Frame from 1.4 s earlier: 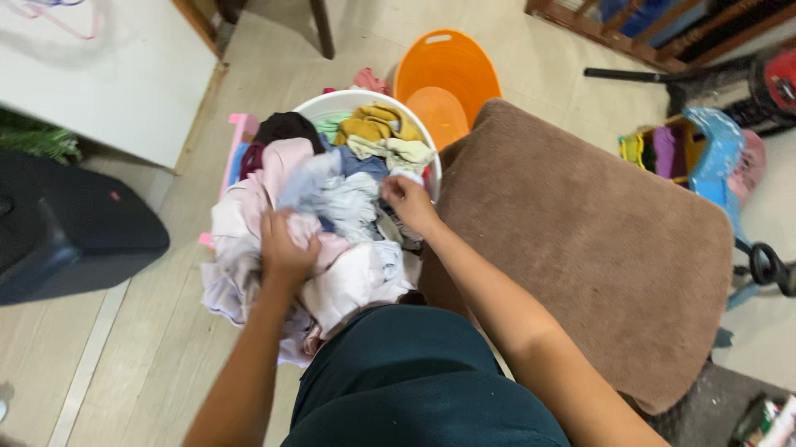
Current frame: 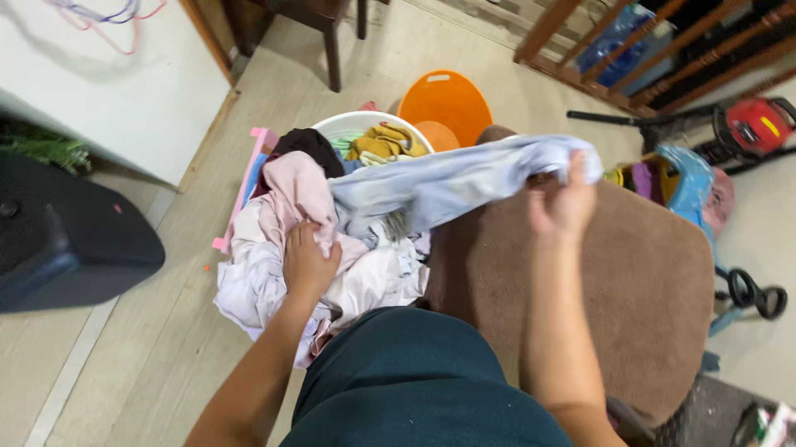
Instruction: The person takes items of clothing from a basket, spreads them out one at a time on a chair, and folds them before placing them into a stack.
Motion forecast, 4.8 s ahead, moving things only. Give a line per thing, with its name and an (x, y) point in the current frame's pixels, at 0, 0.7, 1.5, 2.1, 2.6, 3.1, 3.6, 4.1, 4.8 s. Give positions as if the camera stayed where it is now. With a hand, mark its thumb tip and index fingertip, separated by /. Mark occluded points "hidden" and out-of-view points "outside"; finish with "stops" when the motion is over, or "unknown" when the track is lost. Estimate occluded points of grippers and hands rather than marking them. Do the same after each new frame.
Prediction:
navy patterned children's pants with pale blue inside: (460, 178) (651, 358) outside outside outside outside outside outside outside
left hand: (337, 243)/(314, 224) (505, 353)/(510, 332) outside outside outside outside outside outside (455, 418)/(460, 418)
right hand: (573, 152)/(566, 145) outside/(764, 413) outside outside outside outside outside outside/(502, 440) outside

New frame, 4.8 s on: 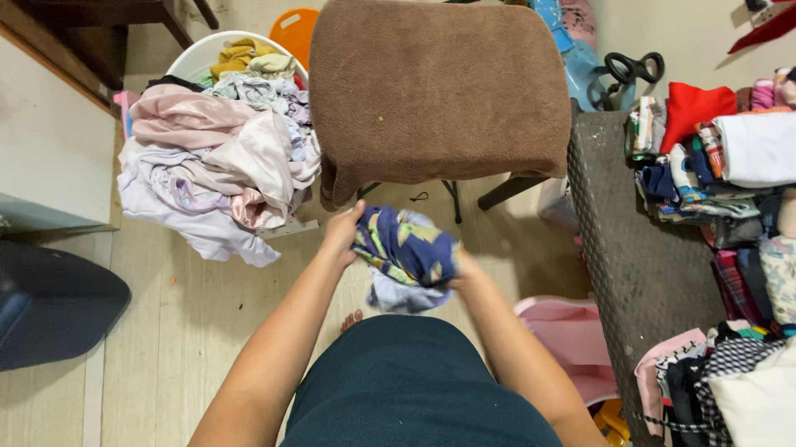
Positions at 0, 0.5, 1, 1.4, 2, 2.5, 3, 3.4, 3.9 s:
navy patterned children's pants with pale blue inside: (405, 255) (397, 241) (455, 279) (435, 233) (445, 246) (400, 216) (357, 252) (390, 254) (414, 227)
left hand: (360, 202)/(371, 208) (406, 239)/(408, 227) (481, 370)/(498, 358) (429, 244)/(427, 236) (466, 307)/(476, 305) (259, 176)/(284, 170) (401, 233)/(397, 228) (361, 224)/(353, 213) (373, 228)/(367, 220)
right hand: (422, 223)/(409, 218) (448, 251)/(436, 242) (413, 213)/(408, 208) (409, 200)/(403, 192) (414, 197)/(406, 189) (504, 221)/(495, 213) (412, 239)/(414, 212) (444, 243)/(453, 232) (473, 214)/(476, 207)

